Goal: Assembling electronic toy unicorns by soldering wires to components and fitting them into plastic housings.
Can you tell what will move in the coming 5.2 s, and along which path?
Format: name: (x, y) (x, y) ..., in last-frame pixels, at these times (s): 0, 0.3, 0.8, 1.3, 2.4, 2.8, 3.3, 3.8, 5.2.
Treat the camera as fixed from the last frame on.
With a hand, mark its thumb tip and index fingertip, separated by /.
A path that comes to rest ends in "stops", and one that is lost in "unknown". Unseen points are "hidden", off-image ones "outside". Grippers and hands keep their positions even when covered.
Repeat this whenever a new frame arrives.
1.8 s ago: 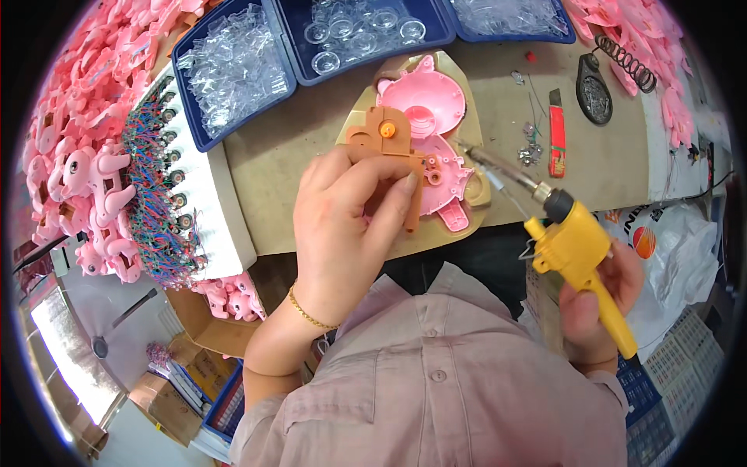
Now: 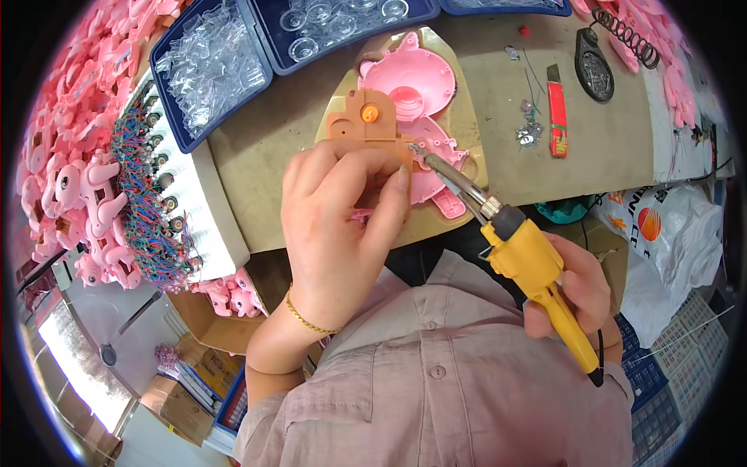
yellow soldering gun: (526, 257) (542, 246) (705, 188) (672, 99) stops
orange gearbox module: (373, 134) (376, 127) (359, 157) (86, 355) (248, 219) (203, 199) hidden hidden (400, 239)
multicoloured wire harness: (347, 228) (347, 228) (347, 228) (347, 228) (303, 180) (254, 136) (326, 196) (334, 192) (352, 130)
left hand: (396, 181)/(395, 171) (398, 175)/(400, 161) (377, 190)/(370, 185) unknown
right hand: (554, 288)/(523, 228) (547, 286)/(566, 212) (699, 222)/(710, 192) (655, 149)/(656, 132) (391, 101)/(382, 89) (477, 99)/(488, 80) (373, 201)/(353, 184) (363, 195)/(366, 186) (453, 266)/(461, 255)

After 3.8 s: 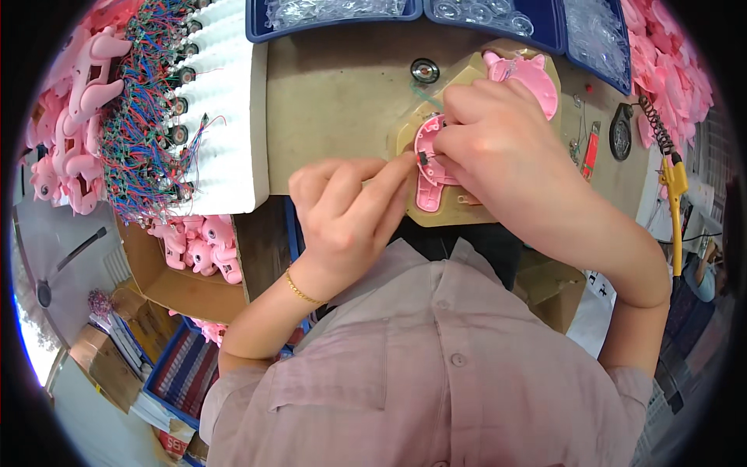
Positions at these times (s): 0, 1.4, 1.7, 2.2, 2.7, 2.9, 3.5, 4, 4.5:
multicoloured wire harness: (425, 154) (464, 112) (490, 94) (457, 77) (470, 137) (485, 129) (469, 102) (480, 112) (477, 102)
left hand: (400, 184)/(409, 160) (474, 108)/(467, 110) (492, 105)/(485, 87) (486, 91)/(463, 67) (494, 126)/(500, 75) (473, 125)/(499, 77) (475, 111)/(467, 98) (471, 123)/(465, 107) (467, 120)/(465, 106)
right hand: (454, 167)/(465, 160) (521, 252)/(533, 244) (535, 106)/(532, 101) (507, 75)/(514, 55) (533, 202)/(536, 190) (538, 207)/(537, 192) (480, 165)/(481, 148) (480, 158)/(478, 140) (486, 156)/(478, 137)

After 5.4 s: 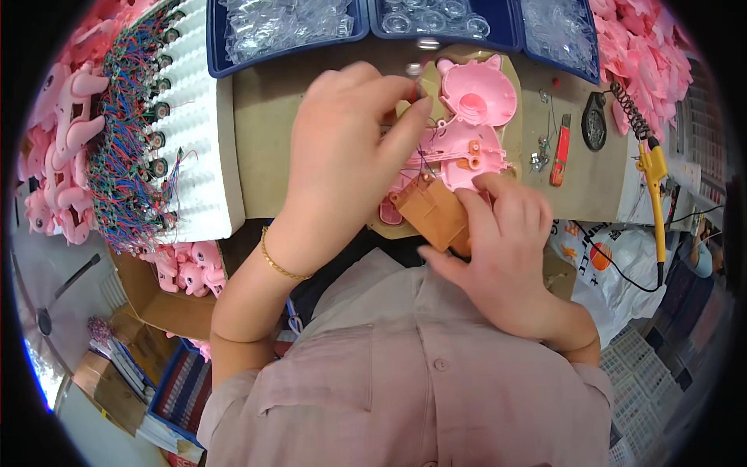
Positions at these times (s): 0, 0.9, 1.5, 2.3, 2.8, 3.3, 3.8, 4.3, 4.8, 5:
orange gearbox module: (437, 215) (433, 170) (432, 168) (457, 160) (455, 166) stops
multicoloured wire harness: (418, 123) (400, 105) (400, 105) (400, 105) (400, 105) (392, 110) (432, 124) stops
small round speaker: hidden (358, 109) (358, 109) (358, 109) (358, 109) (358, 109) (401, 79) (431, 69) (468, 111) (461, 108)
left hand: (424, 111)/(410, 102) (367, 215)/(388, 182) (381, 208)/(383, 187) (427, 190)/(442, 149) unknown
right hand: (441, 255)/(467, 195) (466, 201)/(442, 138) (435, 196)/(425, 136) (481, 191)/(486, 139) (471, 116)/(466, 96) (435, 85)/(428, 75) (493, 107)/(488, 84) (428, 87)/(425, 73) (477, 117)/(479, 98) (475, 112)/(476, 95)

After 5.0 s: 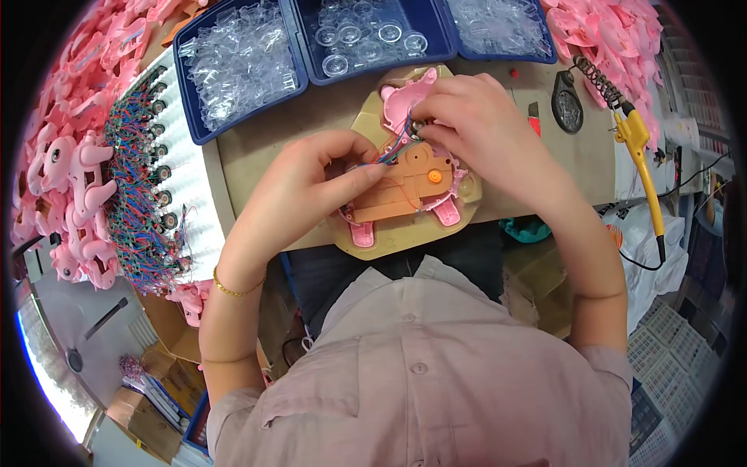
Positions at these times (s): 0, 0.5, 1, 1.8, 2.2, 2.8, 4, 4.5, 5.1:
multicoloured wire harness: (391, 152) (387, 157) (399, 176) (419, 169) (399, 177) (393, 187) (390, 181) (395, 188) (395, 188)
left hand: (377, 171)/(370, 170) (374, 171)/(371, 159) (382, 212)/(389, 187) (428, 210)/(432, 195) (383, 214)/(392, 191) (399, 235)/(418, 207) (408, 246)/(417, 209) (245, 179)/(238, 150) outside
right hand: (429, 128)/(426, 112) (433, 132)/(430, 121) (480, 177)/(457, 153) (496, 202)/(490, 185) (485, 199)/(491, 190) (460, 174)/(457, 160) (469, 181)/(469, 163) (433, 46)/(431, 46) (495, 66)/(484, 58)

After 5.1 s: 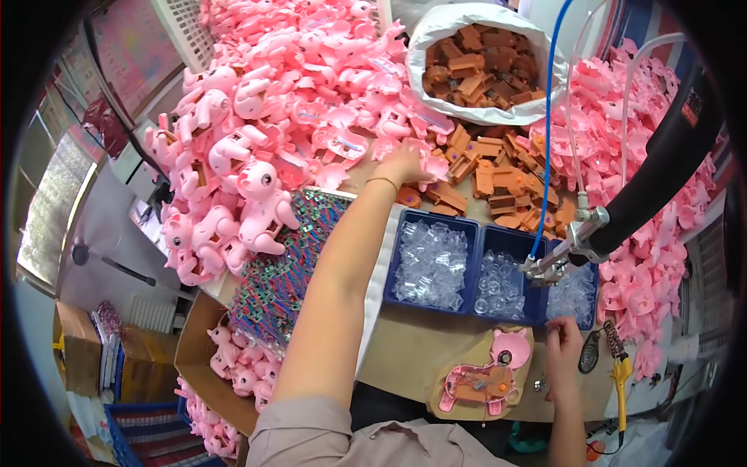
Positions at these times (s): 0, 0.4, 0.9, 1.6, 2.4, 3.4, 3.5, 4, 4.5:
pink unicorn shell half with legs: (406, 160) (404, 157) (326, 149) (496, 374) (464, 352) (472, 370) (471, 370) (473, 372) (521, 391)
small clear plastic piece: hidden (550, 336) (521, 397) hidden hidden hidden hidden hidden hidden
left hand: (429, 176)/(417, 147) (398, 172)/(381, 145) (335, 169)/(326, 161) (450, 406)/(449, 353) (458, 374)/(457, 352) (467, 394)/(466, 379) (466, 393)/(464, 380) (467, 392)/(464, 376) (485, 390)/(514, 374)
right hand: (556, 329)/(553, 323) (549, 339)/(550, 325) (516, 408)/(525, 394) (536, 384)/(539, 349) (484, 407)/(488, 400) (477, 392)/(486, 385) (477, 391)/(486, 385) (477, 393)/(487, 390) (516, 394)/(513, 355)

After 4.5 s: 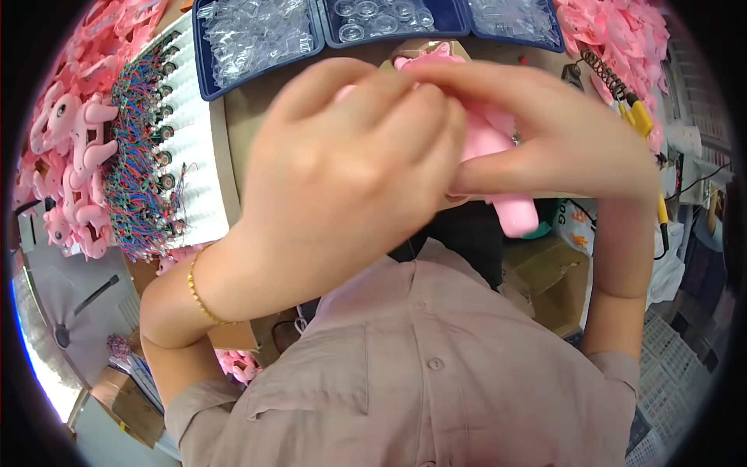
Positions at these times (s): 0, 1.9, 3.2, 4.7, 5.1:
pink unicorn shell half with legs: (476, 138) (402, 143) (435, 116) (426, 122) (433, 120)
left hand: (398, 152)/(442, 102) (338, 204)/(340, 180) (405, 185)/(438, 117) (394, 190)/(434, 120) (406, 195)/(435, 124)
right hand: (469, 147)/(425, 69) (441, 161)/(383, 118) (452, 193)/(442, 207) (465, 183)/(469, 156) (470, 178)/(471, 163)

